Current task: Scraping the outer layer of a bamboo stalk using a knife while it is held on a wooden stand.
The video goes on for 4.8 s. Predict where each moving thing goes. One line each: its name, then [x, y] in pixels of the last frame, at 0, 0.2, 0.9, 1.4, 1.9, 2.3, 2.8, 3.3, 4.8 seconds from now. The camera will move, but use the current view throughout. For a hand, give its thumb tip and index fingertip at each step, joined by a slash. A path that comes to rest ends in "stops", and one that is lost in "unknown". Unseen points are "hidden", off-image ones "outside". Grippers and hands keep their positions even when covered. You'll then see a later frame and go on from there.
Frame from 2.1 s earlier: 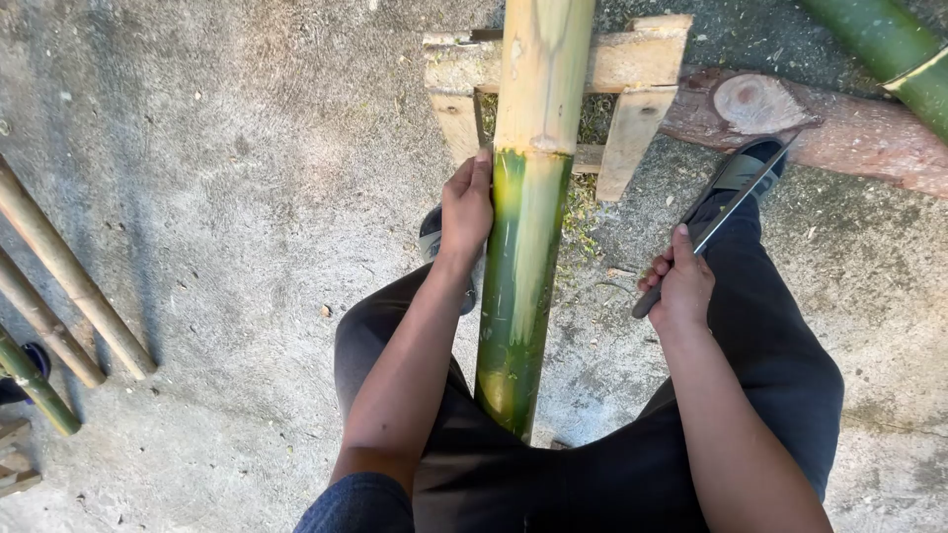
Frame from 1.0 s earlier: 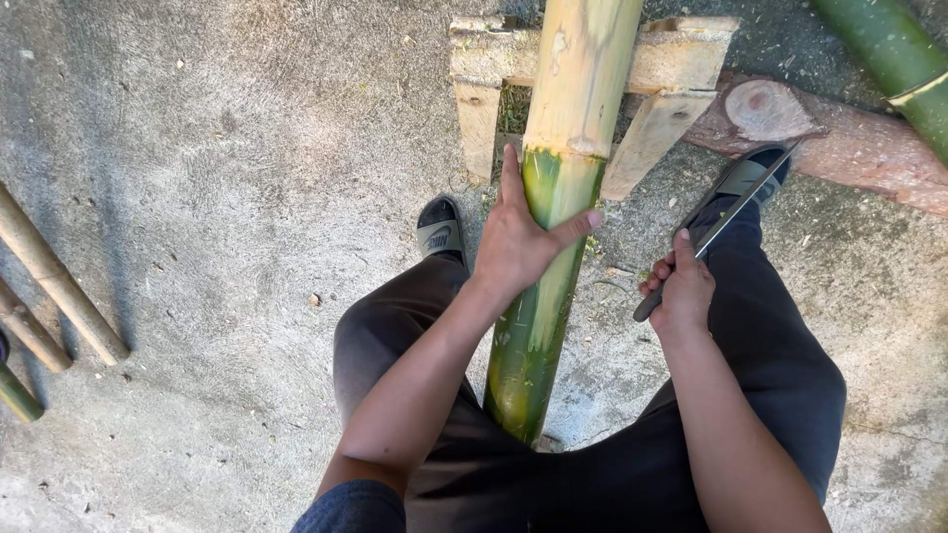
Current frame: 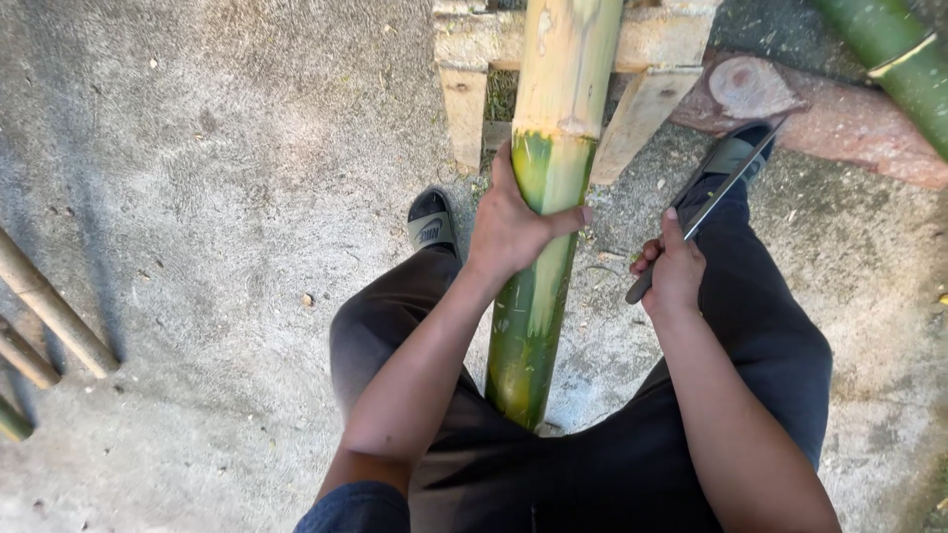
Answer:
long partly scraped green bamboo stalk: [551, 192] [558, 196] [583, 180] [594, 205] [593, 204] [602, 197] [627, 195] stops
long knife with dark handle: [704, 212] [727, 223] [640, 266] [677, 278] [675, 282] [689, 243] [604, 215] [676, 67] [643, 176]
left hand: [589, 217]/[501, 145] [586, 192]/[527, 144] [587, 268]/[542, 211] [563, 275]/[595, 240] [563, 272]/[597, 240] [589, 237]/[600, 215] [613, 253]/[622, 216] [617, 253]/[625, 222] [617, 266]/[629, 228]
right hand: [671, 212]/[665, 243] [659, 242]/[662, 260] [585, 300]/[593, 306] [595, 304]/[610, 322] [602, 313]/[618, 335] [660, 293]/[678, 306] [596, 242]/[666, 216] [668, 148]/[771, 140] [667, 180]/[735, 164]

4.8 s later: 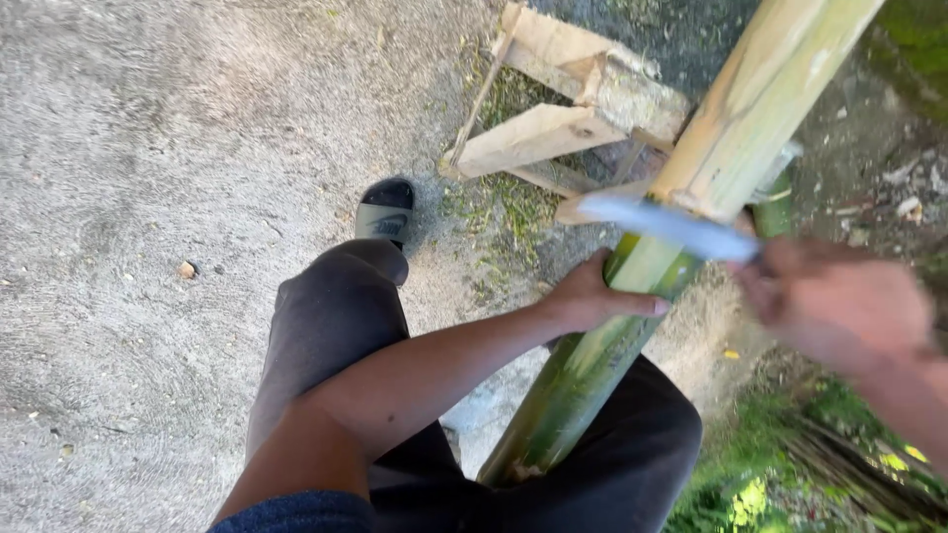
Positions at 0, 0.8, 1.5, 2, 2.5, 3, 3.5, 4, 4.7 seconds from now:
long knife with dark handle: [708, 240] [703, 247] [719, 227] [701, 258] [688, 264] [712, 230] [726, 214] [703, 235] [707, 226]
right hand: [747, 257]/[792, 261] [741, 253]/[791, 265] [740, 264]/[778, 270] [739, 258]/[781, 268] [727, 260]/[751, 236] [717, 277]/[759, 266] [733, 274]/[767, 290] [712, 278]/[732, 288] [714, 272]/[744, 287]

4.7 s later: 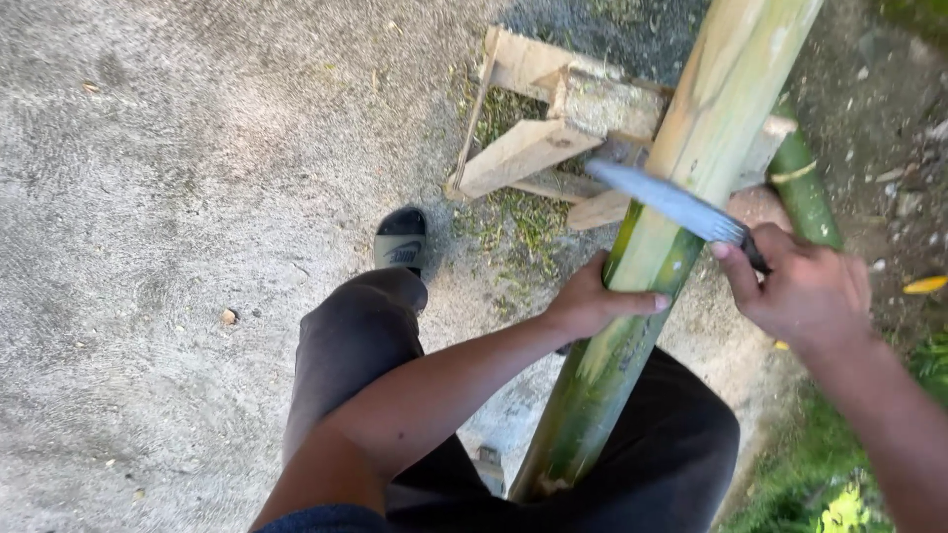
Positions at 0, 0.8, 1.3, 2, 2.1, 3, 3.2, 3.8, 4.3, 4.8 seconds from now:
long partly scraped green bamboo stalk: [662, 237] [667, 235] [669, 235] [669, 240] [665, 238] [639, 209] stops
long knife with dark handle: [704, 219] [727, 201] [750, 178] [828, 172] [857, 176] [702, 303] [694, 291] [649, 180] [645, 138] [629, 164]
left hand: [665, 305]/[631, 265] [666, 309]/[626, 264] [666, 309]/[626, 265] [671, 302]/[636, 259] [673, 302]/[650, 260] [700, 351]/[654, 332] [666, 338]/[625, 311] [672, 165]/[620, 153] [688, 95]/[625, 139] [655, 114]/[605, 159]
right hand: [716, 265]/[753, 277] [752, 238]/[786, 256] [751, 238]/[784, 243] [788, 238]/[797, 259] [808, 239]/[791, 270] [688, 354]/[655, 348] [714, 329]/[698, 323] [719, 125]/[726, 168] [741, 92]/[730, 127] [721, 106]/[715, 148]

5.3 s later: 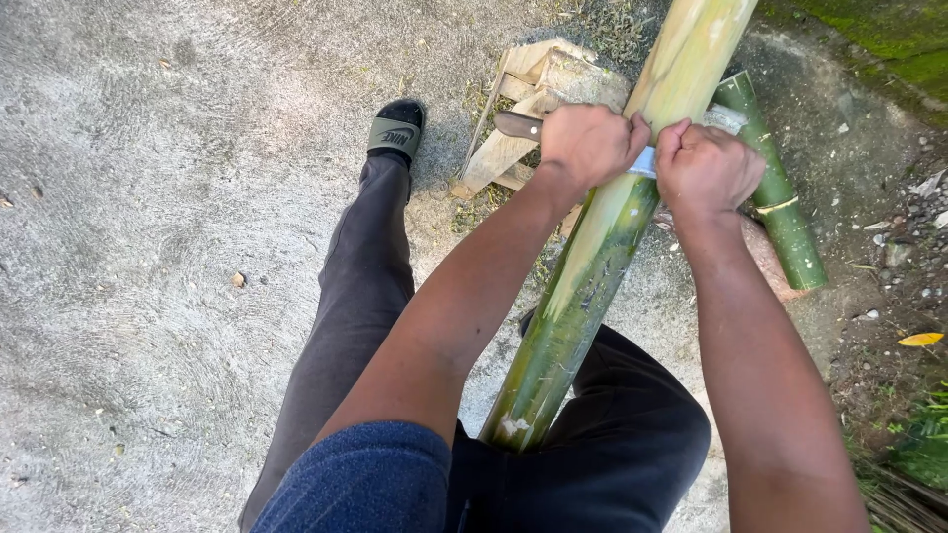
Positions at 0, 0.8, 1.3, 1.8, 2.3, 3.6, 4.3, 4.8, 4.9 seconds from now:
long knife with dark handle: [615, 152] [620, 146] [616, 157] [612, 175] [607, 182] [593, 207] [602, 183] [597, 199] [592, 212]
left hand: [640, 119]/[606, 159] [646, 114]/[611, 157] [641, 125]/[604, 166] [637, 145]/[602, 182] [632, 150]/[597, 190] [619, 177]/[584, 212] [627, 158]/[589, 198] [621, 175]/[583, 211] [616, 187]/[577, 223]
right hand: [686, 125]/[680, 161] [693, 117]/[685, 154] [692, 127]/[685, 166] [686, 149]/[677, 184] [679, 153]/[674, 191] [663, 183]/[658, 221] [674, 163]/[665, 201] [665, 182]/[660, 216] [659, 196]/[653, 232]

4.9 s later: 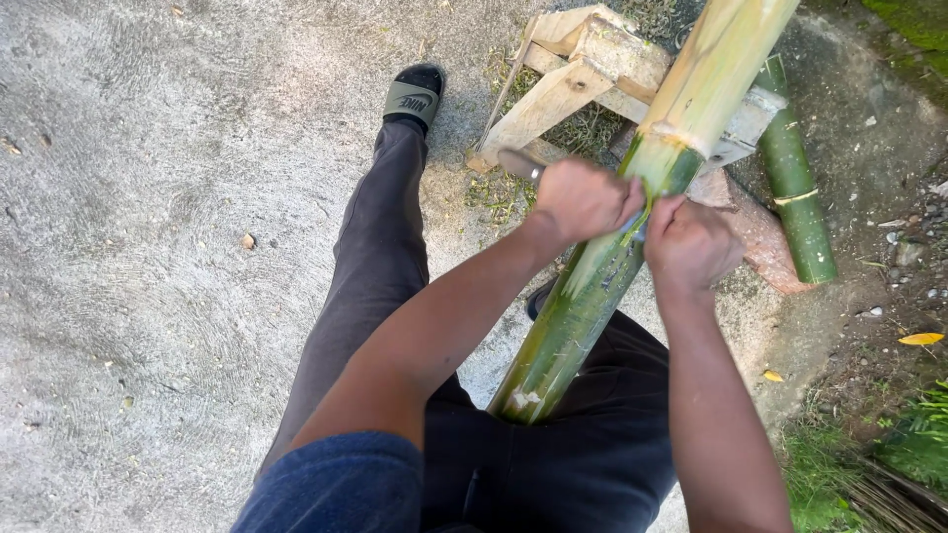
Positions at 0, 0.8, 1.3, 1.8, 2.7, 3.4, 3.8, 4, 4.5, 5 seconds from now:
long knife with dark handle: [609, 204] [591, 239] [575, 265] [551, 308] [630, 177] [621, 189] [628, 173] [593, 237] [629, 172] [592, 237]
left hand: [638, 181]/[593, 214] [620, 212]/[579, 240] [601, 241]/[557, 270] [574, 284]/[531, 308] [663, 142]/[615, 185] [651, 160]/[607, 199] [656, 146]/[608, 183] [619, 210]/[575, 236] [660, 135]/[615, 174] [619, 210]/[574, 240]
right hand: [681, 193]/[670, 229] [663, 222]/[653, 258] [643, 250]/[635, 287] [611, 293]/[608, 327] [713, 164]/[697, 193] [700, 175]/[689, 209] [710, 157]/[692, 190] [659, 210]/[653, 249] [715, 158]/[697, 193] [660, 216]/[656, 259]

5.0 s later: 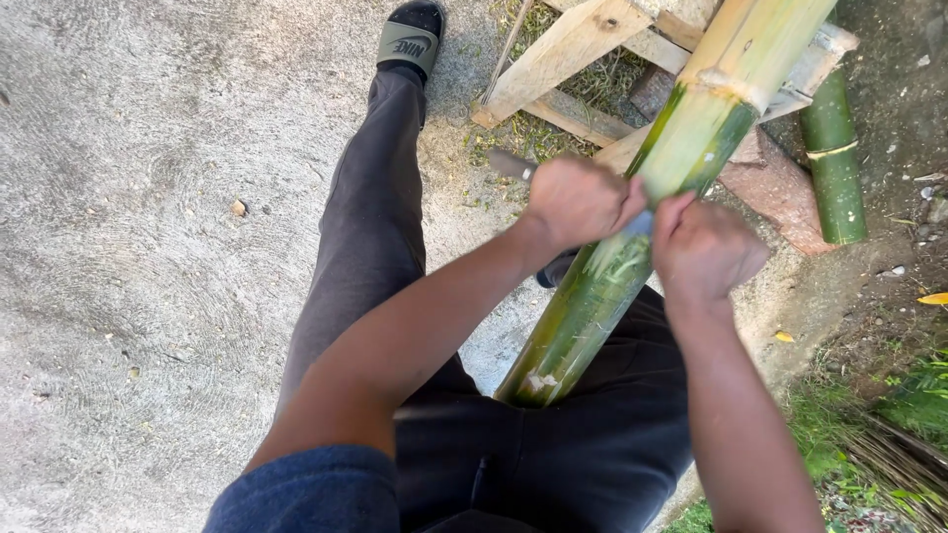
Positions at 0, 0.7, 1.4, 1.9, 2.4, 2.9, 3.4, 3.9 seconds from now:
long knife with dark handle: [613, 212] [632, 170] [600, 210] [614, 181] [565, 278] [615, 187] [555, 297] [611, 187]
left hand: [647, 183]/[593, 215] [662, 133]/[619, 174] [624, 180]/[584, 214] [640, 156]/[594, 188] [589, 252]/[550, 284] [638, 157]/[599, 186] [577, 263]/[541, 293] [636, 152]/[598, 182]
right hand: [692, 189]/[682, 236] [719, 153]/[707, 190] [668, 185]/[670, 224] [694, 162]/[683, 203] [630, 257]/[629, 292] [697, 165]/[686, 205] [618, 272]/[619, 307] [692, 167]/[684, 200]

